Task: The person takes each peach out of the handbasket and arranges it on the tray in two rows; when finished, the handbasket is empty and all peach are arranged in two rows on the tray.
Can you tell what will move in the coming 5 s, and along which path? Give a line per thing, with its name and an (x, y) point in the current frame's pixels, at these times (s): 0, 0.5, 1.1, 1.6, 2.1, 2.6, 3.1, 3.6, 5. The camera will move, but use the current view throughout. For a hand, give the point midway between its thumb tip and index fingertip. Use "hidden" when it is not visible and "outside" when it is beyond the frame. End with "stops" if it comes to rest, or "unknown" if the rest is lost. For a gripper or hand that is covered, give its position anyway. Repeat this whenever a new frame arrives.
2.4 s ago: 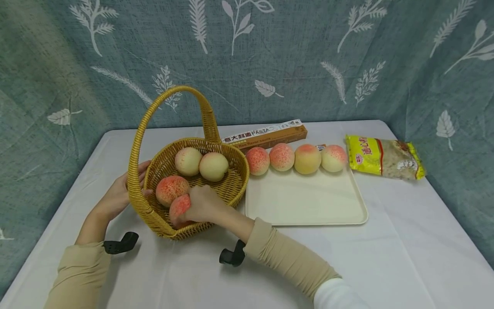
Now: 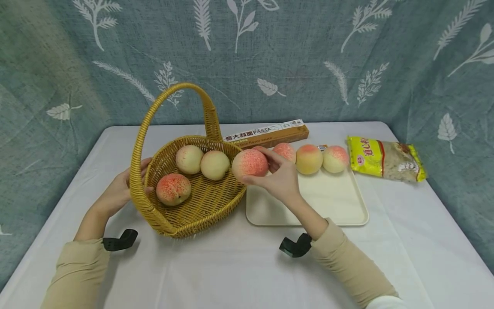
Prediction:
pink speckled peach: (250, 167) (266, 169) (266, 182) (264, 184) (264, 183) (263, 185) (263, 191) stops
right hand: (240, 163) (257, 165) (256, 177) (252, 178) (252, 176) (252, 177) (251, 181) (248, 173) (170, 177)

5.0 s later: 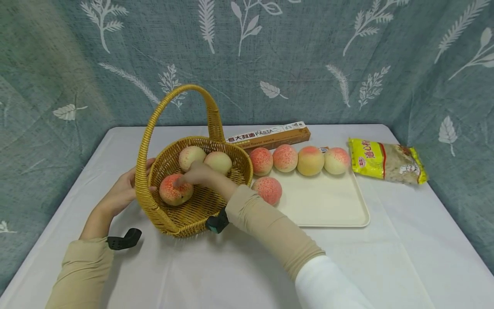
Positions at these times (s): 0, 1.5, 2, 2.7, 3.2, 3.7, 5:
red speckled peach: (176, 190) (205, 176) (244, 169) (289, 175) (300, 190) (297, 192) (295, 194)
right hand: (173, 177) (198, 175) (237, 168) (282, 174) (292, 189) stops

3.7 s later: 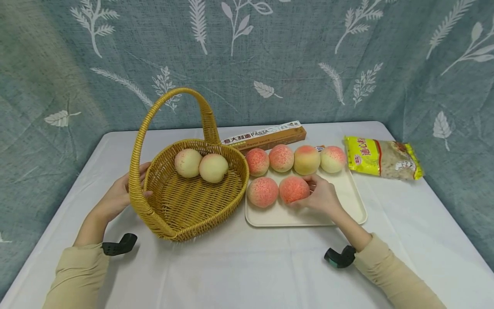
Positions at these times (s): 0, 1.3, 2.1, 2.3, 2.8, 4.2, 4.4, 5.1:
cream and pink peach: (214, 168) (214, 168) (214, 168) (214, 168) (214, 168) (214, 175) (213, 175) (210, 154)
right hand: (285, 191) (284, 189) (284, 186) (282, 176) (230, 157) (198, 167) (198, 170) (200, 153)

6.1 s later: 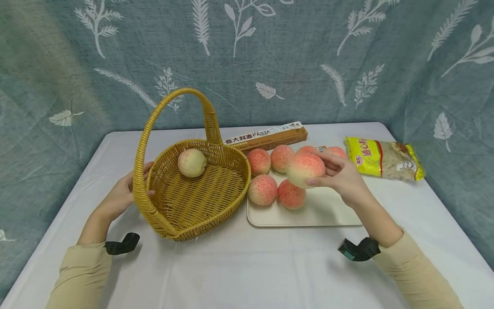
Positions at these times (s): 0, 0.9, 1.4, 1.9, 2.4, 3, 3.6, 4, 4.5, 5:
cream and pink peach: (306, 170) (321, 187) (321, 191) stops
right hand: (298, 165) (312, 181) (311, 186) (314, 189) (314, 189) (294, 166) (243, 158) (214, 151) (191, 140) (186, 147)

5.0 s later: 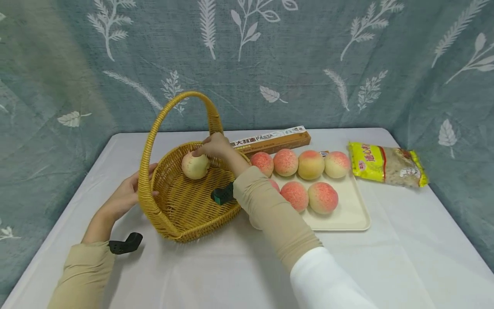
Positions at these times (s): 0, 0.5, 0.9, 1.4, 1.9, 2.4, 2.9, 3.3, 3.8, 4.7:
cream and pink peach: (195, 165) (195, 165) (194, 170) (190, 174) (191, 175) (202, 161) (217, 158) (243, 159) (294, 160) (359, 162)
right hand: (190, 149) (186, 155) (186, 162) (180, 169) (183, 174) (193, 157) (210, 154) (237, 157) (289, 159) (353, 160)

